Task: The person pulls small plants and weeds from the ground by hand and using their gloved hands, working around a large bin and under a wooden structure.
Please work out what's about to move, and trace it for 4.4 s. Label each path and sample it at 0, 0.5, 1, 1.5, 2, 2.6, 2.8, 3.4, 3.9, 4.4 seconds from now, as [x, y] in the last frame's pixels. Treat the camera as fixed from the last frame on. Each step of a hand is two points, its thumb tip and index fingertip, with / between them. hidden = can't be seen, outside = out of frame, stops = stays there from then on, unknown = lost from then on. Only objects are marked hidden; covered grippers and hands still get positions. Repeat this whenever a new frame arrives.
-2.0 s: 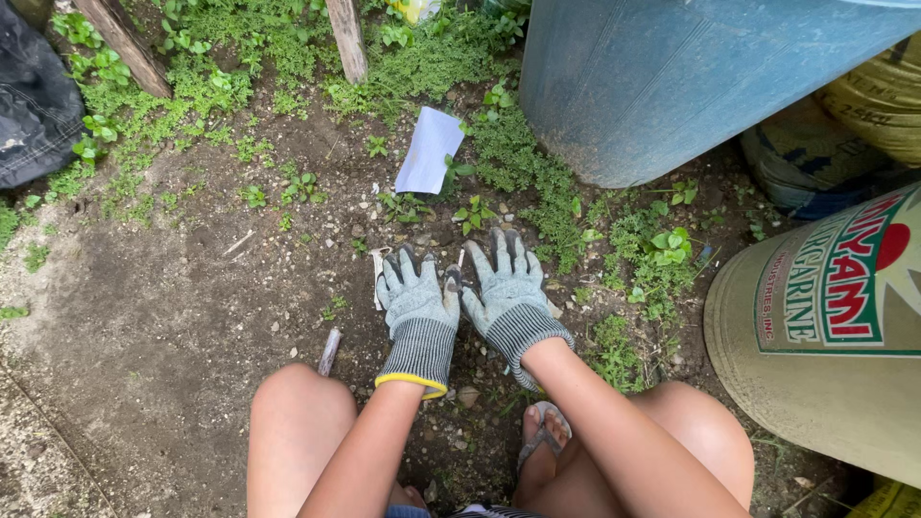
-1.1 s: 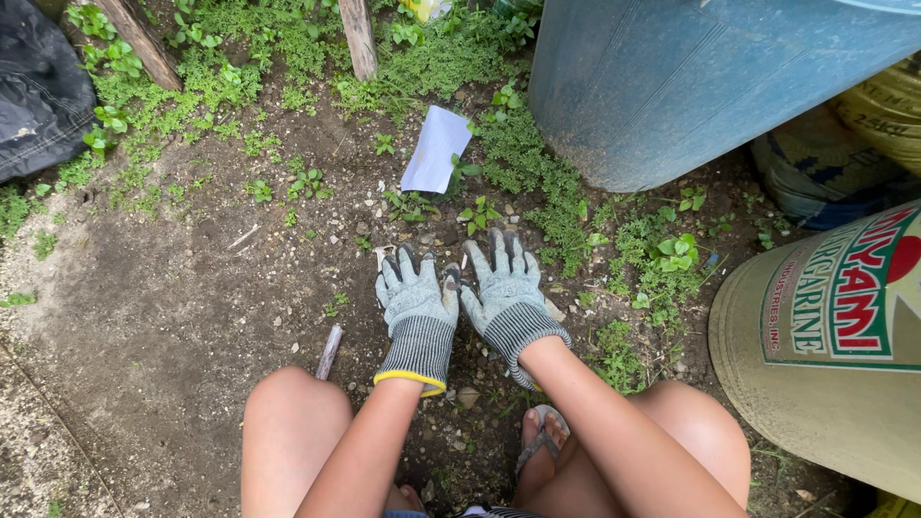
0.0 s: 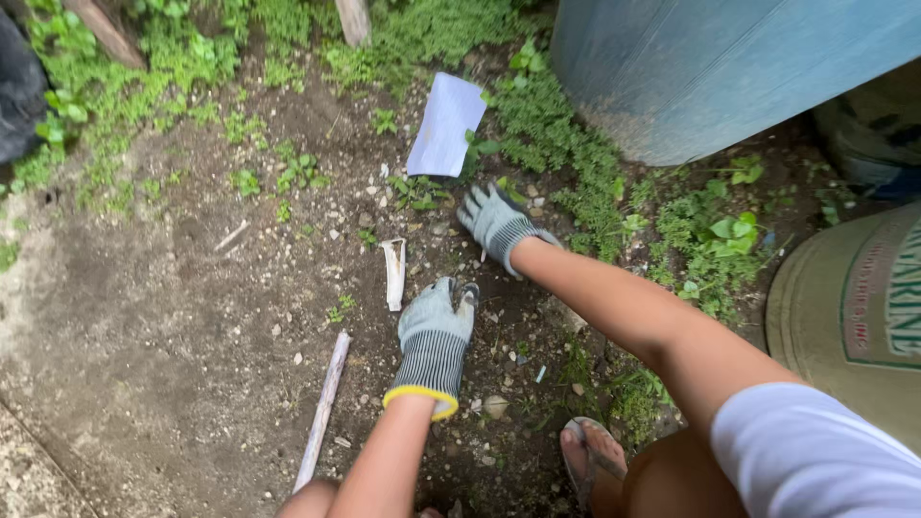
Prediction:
clump of feathery weeds: [597, 213] [597, 213] [597, 213] [584, 182] [609, 227] stops
left hand: [470, 292]/[446, 285] [448, 279]/[427, 282] [463, 283]/[437, 277] [470, 301]/[445, 286] [558, 299]/[540, 287] [600, 308]/[581, 298] [599, 307]/[582, 292] [602, 305]/[580, 286] [610, 295]/[587, 281] [630, 287]/[601, 269]
right hand: [476, 230]/[456, 206] [504, 219]/[502, 209] [549, 256]/[552, 235] [580, 193]/[584, 193] [657, 264]/[677, 222] [674, 312]/[676, 312] [683, 294]/[684, 288] [701, 205]/[716, 183] [727, 176]/[770, 139] [716, 224]/[723, 212]

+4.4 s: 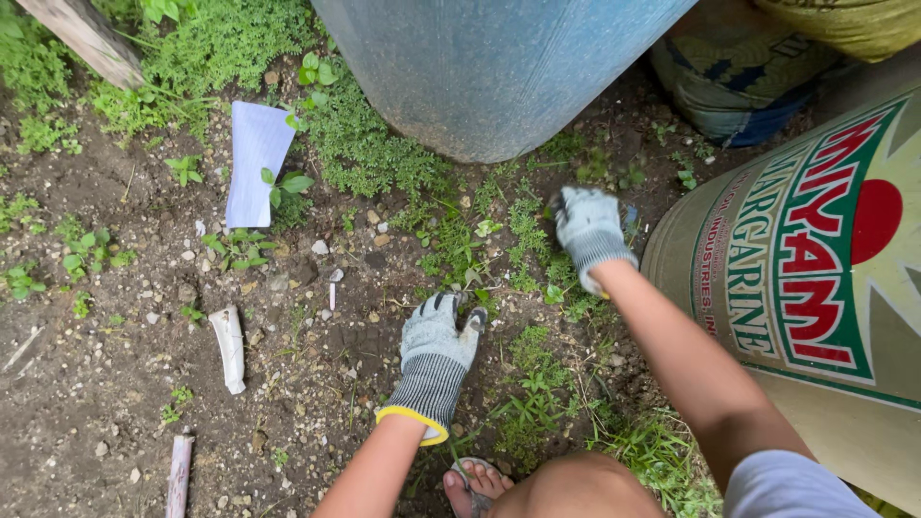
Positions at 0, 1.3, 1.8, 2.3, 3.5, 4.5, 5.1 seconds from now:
left hand: [479, 313]/[452, 294] [488, 313]/[464, 296] [485, 306]/[455, 285] [484, 302]/[456, 283] [437, 319]/[422, 304] [432, 313]/[407, 294] [476, 286]/[460, 273]
right hand: [573, 210]/[580, 193] [605, 173]/[620, 173] [641, 147]/[653, 99] [574, 167]/[593, 154] [473, 259]/[478, 254] [450, 259]/[465, 247] [512, 285]/[520, 282]

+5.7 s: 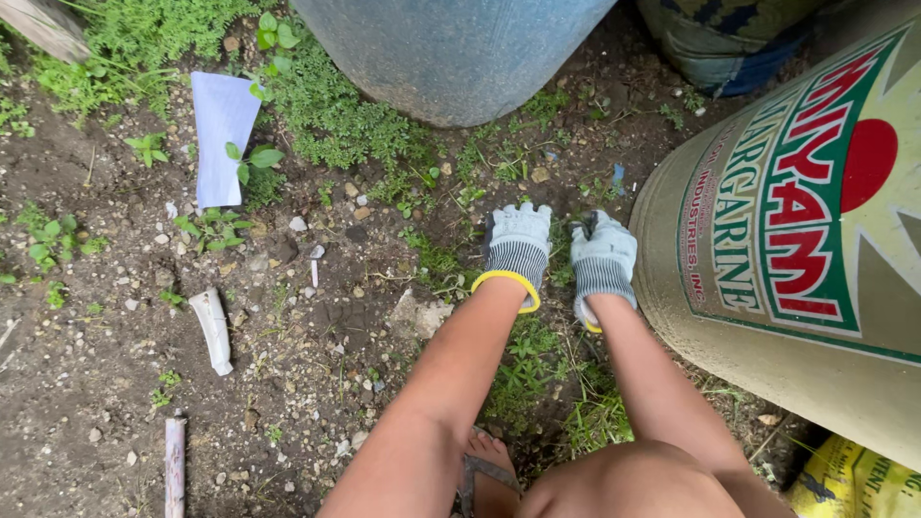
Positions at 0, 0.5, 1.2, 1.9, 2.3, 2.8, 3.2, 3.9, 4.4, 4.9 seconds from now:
tuft of fine green weeds: [564, 245] [534, 265] [478, 297] hidden hidden hidden hidden hidden hidden hidden
left hand: [548, 244]/[541, 214] [486, 248]/[491, 236] [459, 300]/[428, 260] [410, 277]/[406, 268] [451, 290]/[438, 270] [451, 281]/[452, 279] [443, 317]/[429, 298] [468, 319]/[450, 301] [479, 324]/[464, 307] [495, 322]/[487, 301]
right hand: [574, 226]/[592, 220] [562, 285]/[555, 265] [489, 311]/[498, 241] [548, 264]/[557, 255] [519, 280]/[530, 266] [533, 336]/[542, 326] [522, 317]/[549, 307] [494, 328]/[525, 312] [508, 328]/[523, 319] [593, 230]/[612, 235]

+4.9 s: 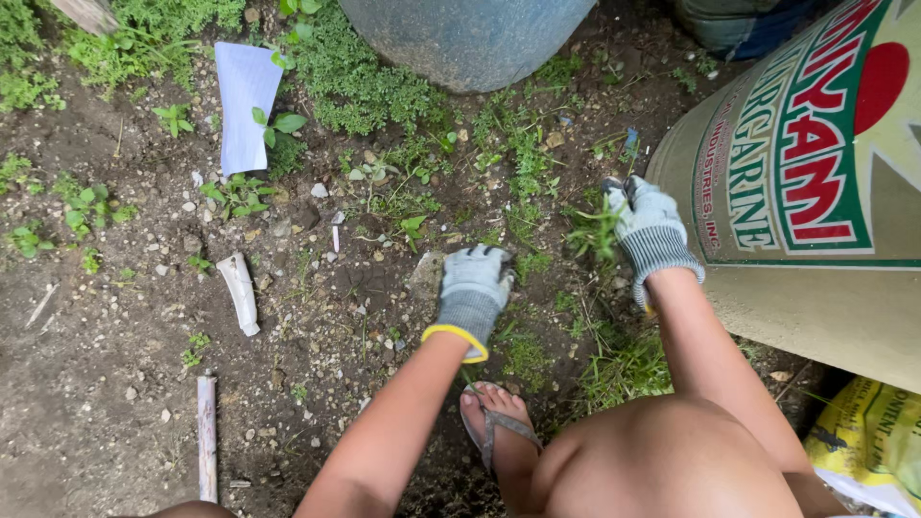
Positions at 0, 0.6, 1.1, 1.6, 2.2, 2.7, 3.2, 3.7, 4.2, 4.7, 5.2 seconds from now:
tuft of grassy weeds: [591, 230] [602, 194] hidden hidden hidden hidden hidden hidden hidden hidden hidden
left hand: [511, 279]/[502, 259] [494, 245]/[493, 235] [531, 241]/[530, 226] [460, 211]/[454, 200] [448, 225]/[433, 210] [416, 230]/[391, 210] [416, 216]/[385, 196] [412, 202]/[384, 186] [385, 195]/[350, 180] [346, 172]/[314, 162] [338, 150]/[316, 146]
right hand: [610, 184]/[628, 190] [599, 216]/[604, 211] [577, 213]/[589, 212] [513, 212]/[528, 203] [500, 194]/[512, 185] [460, 134]/[495, 96] [496, 122]/[509, 119] [525, 90]/[541, 93] [382, 134]/[381, 81] [373, 168]/[370, 125] [356, 165]/[372, 169]

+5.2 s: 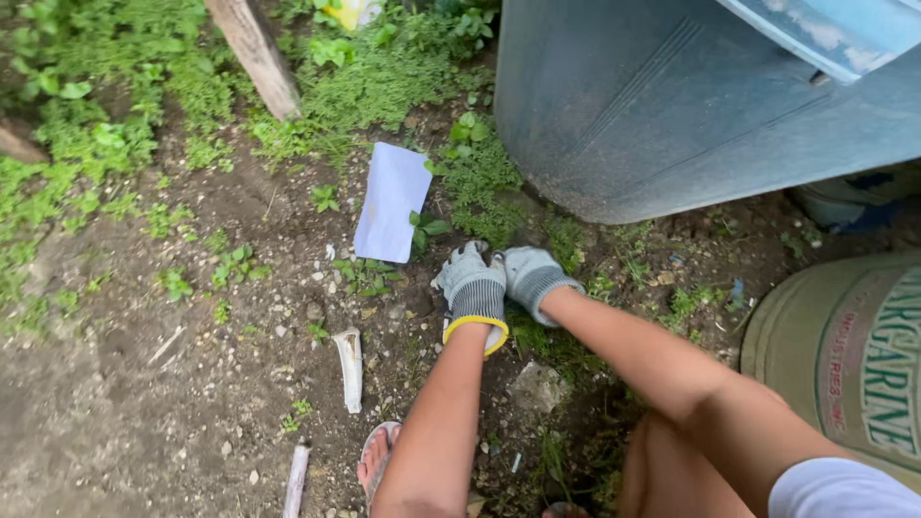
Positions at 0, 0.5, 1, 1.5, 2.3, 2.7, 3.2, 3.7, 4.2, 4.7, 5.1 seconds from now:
left hand: [500, 259]/[474, 247] [493, 249]/[476, 243] [494, 245]/[475, 234] [491, 241]/[472, 233] [483, 244]/[461, 228] [488, 230]/[480, 216] [425, 243]/[423, 247] [447, 251]/[413, 239] [453, 249]/[424, 242] [458, 246]/[427, 238] [466, 241]/[438, 232]
right hand: [496, 267]/[505, 270] [544, 228]/[547, 236] [544, 214]/[552, 217] [502, 254]/[508, 250] [492, 254]/[507, 263] [531, 256]/[560, 232] [548, 243]/[557, 232] [476, 247]/[505, 231] [479, 251]/[509, 209] [514, 241]/[516, 235] [468, 207]/[502, 193]

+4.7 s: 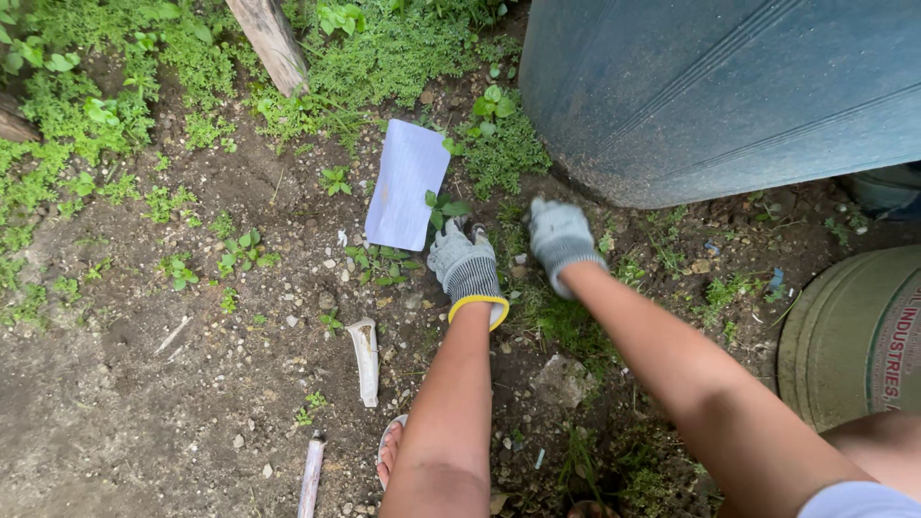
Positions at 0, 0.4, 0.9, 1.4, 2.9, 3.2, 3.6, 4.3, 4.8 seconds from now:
white paper sheet with fish drawings: [407, 184] [407, 184] [407, 184] [369, 177] [382, 176] [356, 188] [332, 179] stops
bunch of feathery and round-leaved weeds: [502, 150] [502, 150] [502, 150] [516, 135] [484, 134] hidden hidden hidden hidden
left hand: [482, 231]/[449, 224] [492, 225]/[461, 217] [473, 226]/[437, 218] [444, 220]/[379, 207] [411, 227]/[357, 229] [385, 247]/[341, 237] [374, 274]/[338, 268] [400, 277]/[385, 261] [412, 298]/[408, 298]
right hand: [540, 224]/[542, 218] [492, 190]/[527, 174] [498, 225]/[499, 203] [503, 154]/[509, 154] [508, 146]/[512, 144] [455, 247]/[457, 203] [474, 274]/[480, 270] [452, 271]/[463, 260] [422, 251]/[428, 221]

